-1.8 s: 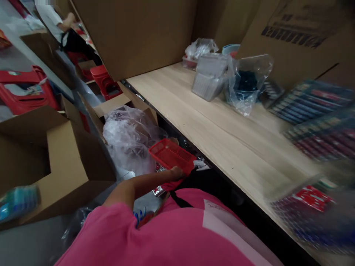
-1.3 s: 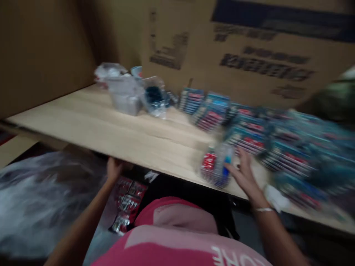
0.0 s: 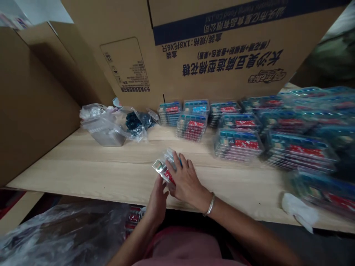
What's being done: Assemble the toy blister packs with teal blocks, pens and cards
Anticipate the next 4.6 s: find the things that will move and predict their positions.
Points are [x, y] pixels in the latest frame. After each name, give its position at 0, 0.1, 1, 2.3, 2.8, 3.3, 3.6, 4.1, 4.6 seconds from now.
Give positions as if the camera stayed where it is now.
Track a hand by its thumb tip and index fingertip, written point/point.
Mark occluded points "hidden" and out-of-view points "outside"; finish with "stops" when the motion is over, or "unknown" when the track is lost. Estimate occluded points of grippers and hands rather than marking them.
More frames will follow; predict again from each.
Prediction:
stack of clear blister trays: [169, 170] [170, 168] [178, 173] [175, 168] [179, 174] [175, 174] [176, 174] [178, 174] [179, 179]
blister tray with pen and red card: hidden hidden hidden hidden [190, 147] [194, 154] stops
blister tray with pen and red card: hidden hidden hidden hidden hidden hidden hidden [244, 189] [258, 189]
left hand: [161, 175]/[165, 169] [160, 175]/[151, 164] [168, 182]/[179, 159] [146, 178]/[145, 157] [168, 187]/[171, 166] [155, 159]/[154, 143] [157, 155]/[157, 143] [174, 191]/[181, 162] [174, 182]/[178, 158]
right hand: [170, 190]/[165, 163] [170, 189]/[166, 161] [185, 193]/[190, 162] [176, 183]/[173, 155] [192, 157]/[191, 142] [181, 187]/[177, 160] [183, 190]/[176, 163] [247, 202]/[249, 175] [256, 199]/[261, 178]

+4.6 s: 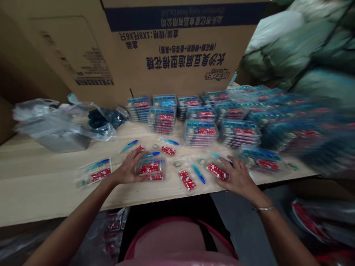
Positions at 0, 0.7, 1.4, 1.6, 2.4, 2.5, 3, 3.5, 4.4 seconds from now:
stack of clear blister trays: [152, 175] [146, 172] [135, 162] stops
blister tray with pen and red card: [150, 165] [101, 200] [93, 200] [93, 200] [85, 200] [89, 199] stops
blister tray with pen and red card: hidden hidden [173, 183] [167, 203] [152, 190] [151, 189] [152, 188] [150, 190] [152, 187]
left hand: [147, 179]/[149, 154] [103, 217]/[105, 189] [134, 184]/[137, 178] [130, 182]/[131, 182] [111, 202]/[111, 198] [133, 211]/[135, 203] [141, 209]/[141, 199] [140, 209]/[141, 197] [110, 213]/[109, 206]
right hand: [216, 177]/[218, 159] [152, 185]/[144, 162] [178, 196]/[169, 172] [177, 222]/[164, 190] [149, 185]/[147, 187] [146, 192]/[145, 193] [144, 199]/[144, 199] unknown

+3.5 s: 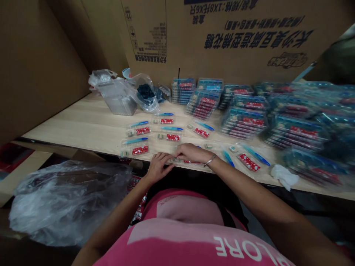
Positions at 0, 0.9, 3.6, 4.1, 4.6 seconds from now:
blister tray with pen and red card: [135, 148] [136, 149] [209, 160] [212, 155] [229, 141]
blister tray with pen and red card: [184, 155] [186, 153] [179, 142] stops
left hand: [173, 165]/[174, 158] [151, 160]/[151, 155] [196, 159]/[186, 151] [200, 150]/[191, 141] [222, 146]/[212, 143]

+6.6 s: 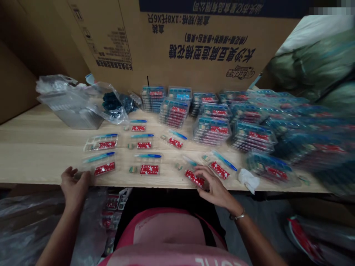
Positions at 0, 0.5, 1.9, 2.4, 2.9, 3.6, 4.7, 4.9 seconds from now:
blister tray with pen and red card: [193, 174] [191, 173] [174, 160] [177, 159] stops
small striped eraser: hidden hidden hidden [212, 169] [201, 165] [199, 168] [197, 174] [199, 175]
left hand: [88, 171]/[71, 167] [175, 179]/[183, 173] [199, 182]/[201, 175] [203, 174]/[206, 170] [206, 167]/[201, 164] [204, 168]/[198, 165] [202, 172]/[197, 170] [203, 173]/[198, 171]
right hand: [202, 188]/[194, 177] [208, 174]/[205, 165] [209, 169]/[208, 171] [219, 167]/[217, 167] [210, 171]/[210, 176] [204, 168]/[206, 170] [208, 169]/[208, 174] [205, 171]/[206, 175]

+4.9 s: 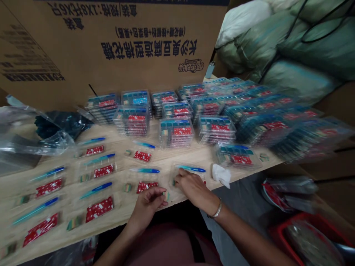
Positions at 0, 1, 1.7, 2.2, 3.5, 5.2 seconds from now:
small striped eraser: [168, 196] [169, 201] [171, 202] [170, 202] [174, 181] hidden
left hand: [169, 196]/[166, 191] [172, 203]/[167, 197] [173, 204]/[169, 199] [171, 202]/[167, 198] [168, 191]/[174, 185] [169, 185]/[172, 189]

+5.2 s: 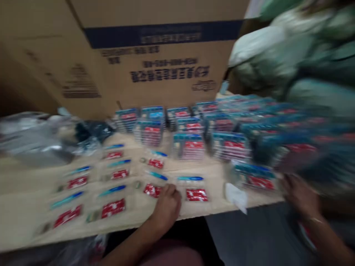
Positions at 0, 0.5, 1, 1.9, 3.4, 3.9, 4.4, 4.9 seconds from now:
blister tray with pen and red card: [154, 160] [154, 160] [154, 160] [154, 160] [150, 160] [150, 159] [150, 158] [141, 152]
blister tray with pen and red card: [192, 189] [186, 194] [186, 191] [185, 188] [188, 186] stops
blister tray with pen and red card: [62, 213] [46, 228] [60, 212] [55, 218] stops
left hand: [175, 197]/[178, 202] [81, 229]/[77, 220] [64, 221]/[60, 212] [63, 224]/[60, 221] [133, 165]/[137, 166] [131, 166]/[135, 164] [131, 166]/[135, 165] [126, 161]/[130, 155]

